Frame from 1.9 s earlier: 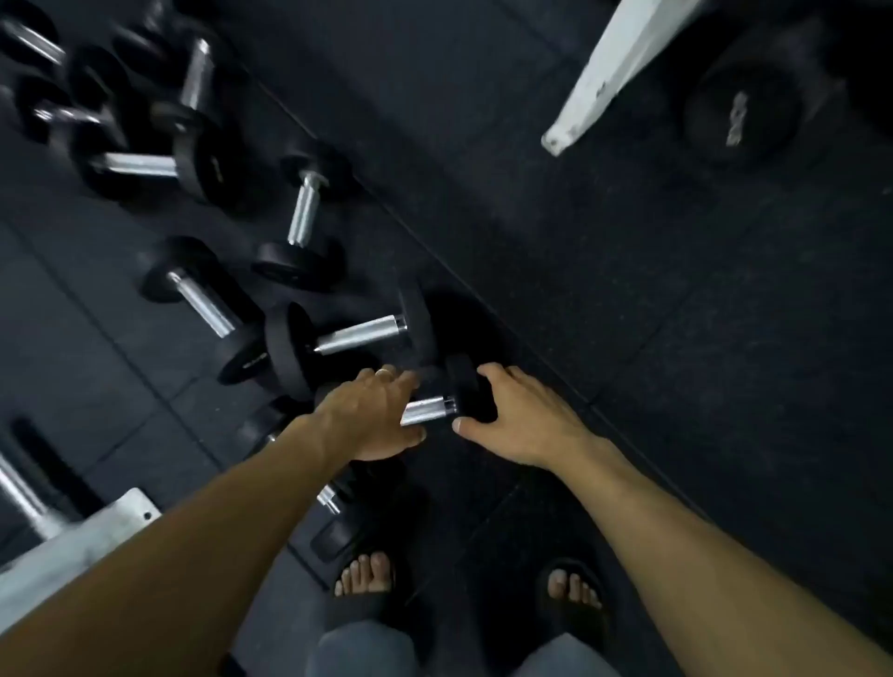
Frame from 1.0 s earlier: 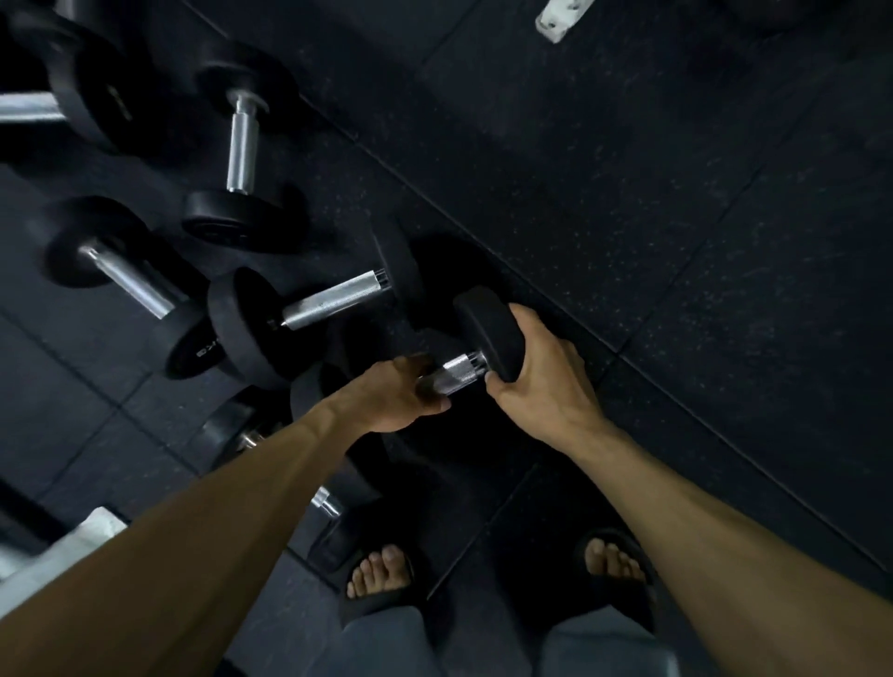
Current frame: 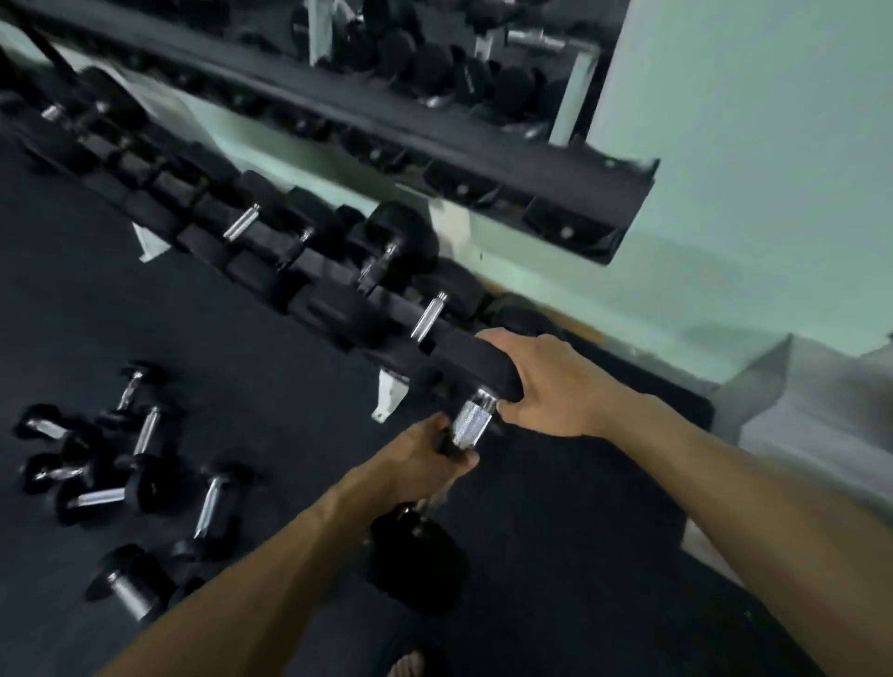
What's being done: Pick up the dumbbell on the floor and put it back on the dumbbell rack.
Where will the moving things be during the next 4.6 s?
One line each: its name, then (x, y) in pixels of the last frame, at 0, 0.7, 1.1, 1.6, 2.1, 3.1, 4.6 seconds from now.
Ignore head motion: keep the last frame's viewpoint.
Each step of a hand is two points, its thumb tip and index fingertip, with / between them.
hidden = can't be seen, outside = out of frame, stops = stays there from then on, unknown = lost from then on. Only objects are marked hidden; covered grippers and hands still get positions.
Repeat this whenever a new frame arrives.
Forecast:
black dumbbell with chrome handle: (446, 468) (601, 159) (614, 154) (610, 154) (617, 137) hidden hidden
left hand: (475, 453)/(463, 449) (623, 163)/(601, 171) (616, 158)/(608, 158) (614, 160)/(605, 157) (609, 129)/(578, 135) (249, 619)/(183, 597) (256, 603)/(244, 573)
right hand: (497, 409)/(468, 353) (634, 116)/(607, 79) (635, 110)/(611, 89) (633, 115)/(610, 85) (620, 99)/(604, 61) (258, 441)/(206, 368) (242, 600)/(276, 542)

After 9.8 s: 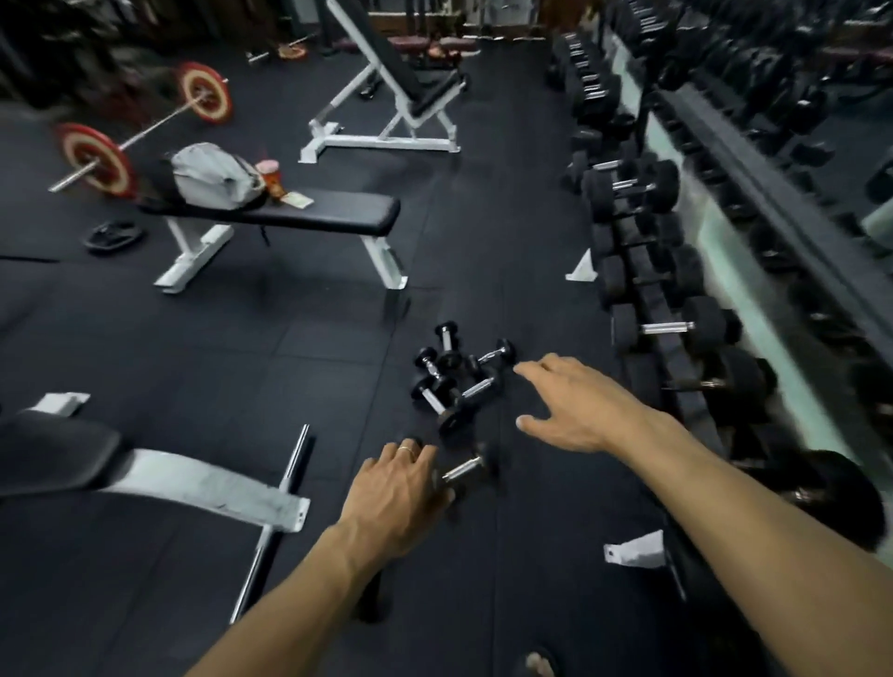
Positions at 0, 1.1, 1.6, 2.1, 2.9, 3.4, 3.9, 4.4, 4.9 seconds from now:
black dumbbell with chrome handle: (361, 566) (361, 566) (362, 566) (367, 540) (486, 341) (612, 255) (825, 303) outside outside
left hand: (455, 481)/(438, 453) (360, 576)/(349, 566) (365, 591)/(361, 568) (369, 565)/(368, 537) (473, 376)/(486, 339) (588, 294)/(602, 264) (786, 340)/(803, 314) outside outside
right hand: (514, 416)/(516, 364) (363, 544)/(363, 515) (370, 544)/(359, 522) (381, 517)/(369, 494) (520, 316)/(512, 274) (647, 241)/(648, 198) (870, 292)/(873, 253) outside outside

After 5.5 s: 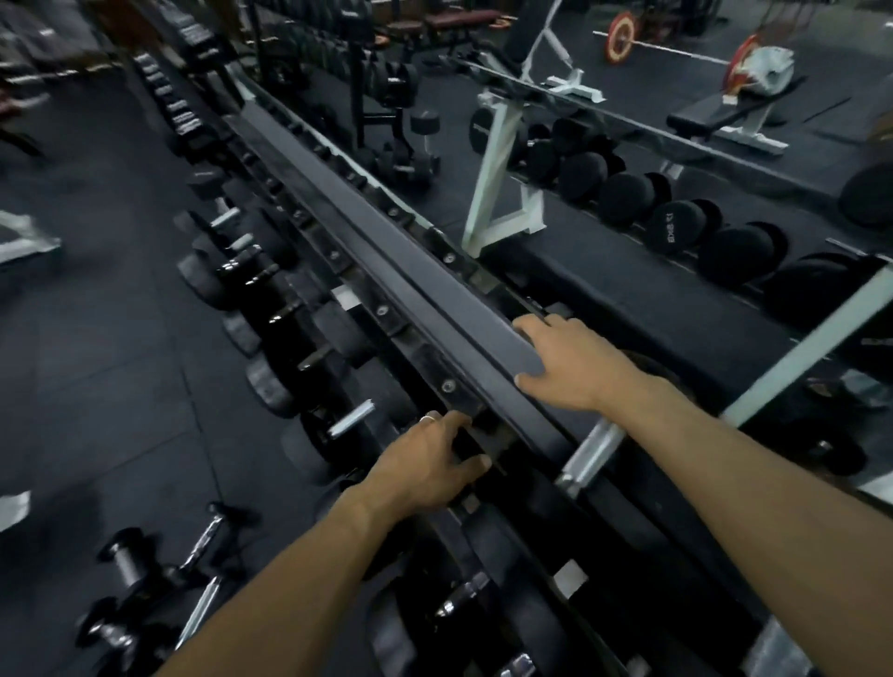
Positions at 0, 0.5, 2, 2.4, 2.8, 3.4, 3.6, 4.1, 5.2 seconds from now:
black dumbbell with chrome handle: hidden hidden outside outside outside outside outside (278, 468) (485, 325)
left hand: (489, 455)/(469, 418) (124, 640)/(117, 599) outside outside outside outside outside (288, 519)/(288, 473) (482, 359)/(478, 323)
right hand: (514, 375)/(513, 319) (135, 535)/(127, 478) outside outside outside outside outside (305, 412)/(281, 358) (510, 299)/(498, 265)

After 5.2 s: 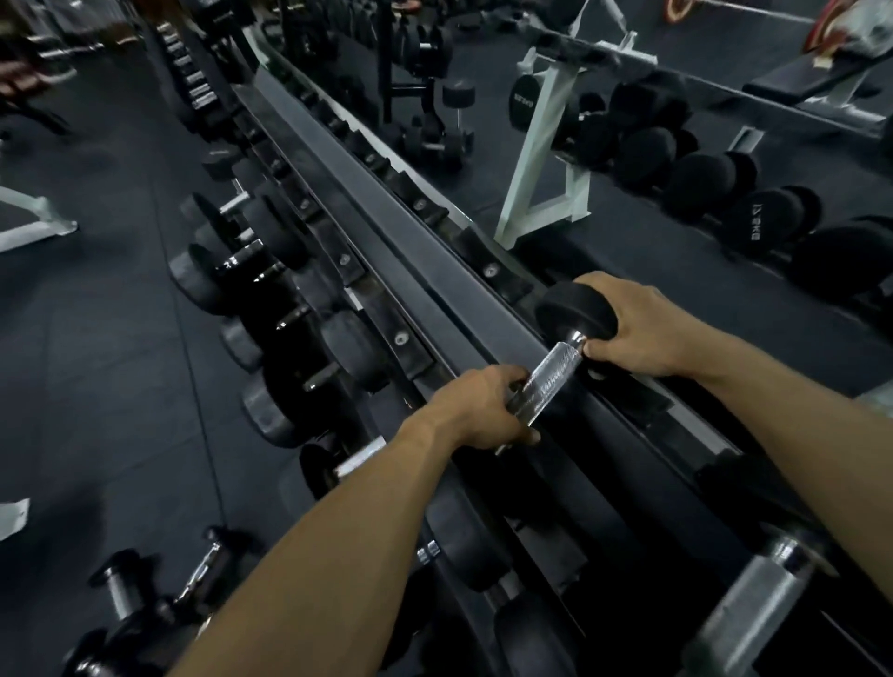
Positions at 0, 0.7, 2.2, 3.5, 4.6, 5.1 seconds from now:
black dumbbell with chrome handle: (543, 387) (530, 402) stops
black dumbbell with chrome handle: outside outside outside outside outside (180, 354)
left hand: (536, 436)/(529, 375) (492, 410)/(471, 373) outside outside outside (211, 402)/(201, 381)
right hand: (582, 349)/(563, 297) (510, 343)/(509, 276) outside outside outside (223, 307)/(205, 252)

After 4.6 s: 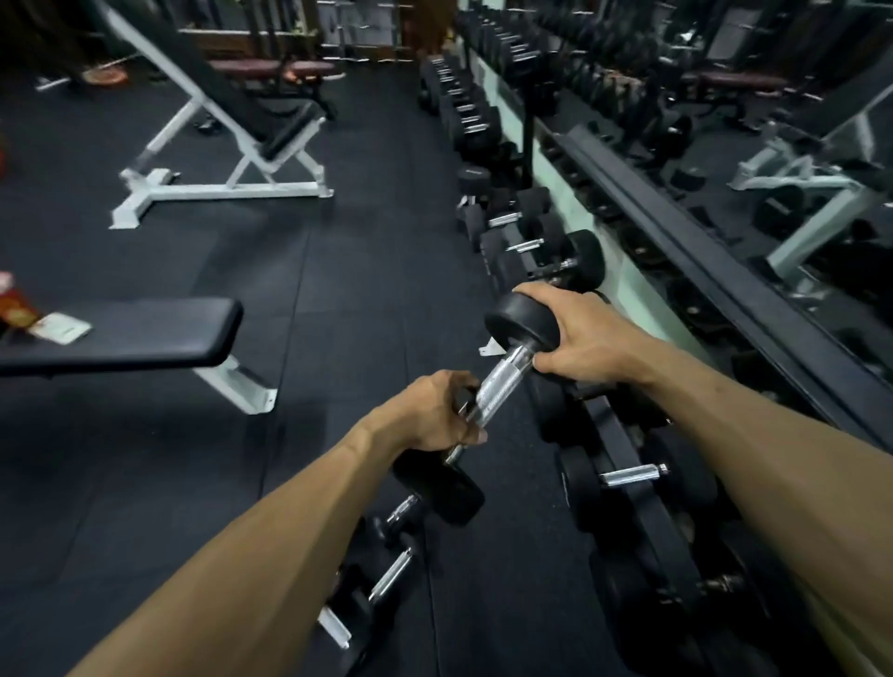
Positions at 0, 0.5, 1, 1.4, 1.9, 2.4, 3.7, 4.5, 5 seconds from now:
black dumbbell with chrome handle: (488, 396) (752, 360) (878, 350) (848, 354) (846, 347) hidden hidden hidden hidden
small black dumbbell with chrome handle: (391, 575) (391, 575) (391, 575) (391, 575) (391, 575) (391, 575) (395, 569) (413, 558) (425, 471)
left hand: (488, 434)/(483, 397) (728, 397)/(714, 378) (855, 378)/(847, 359) (837, 374)/(822, 356) (771, 326)/(743, 312) (503, 366)/(476, 351) (397, 585)/(390, 564) (416, 572)/(411, 553) (430, 487)/(422, 465)
right hand: (533, 364)/(508, 304) (784, 336)/(764, 291) outside (879, 339)/(869, 306) (784, 290)/(784, 246) (522, 318)/(516, 278) (407, 567)/(407, 534) (425, 541)/(418, 519) (442, 451)/(432, 426)

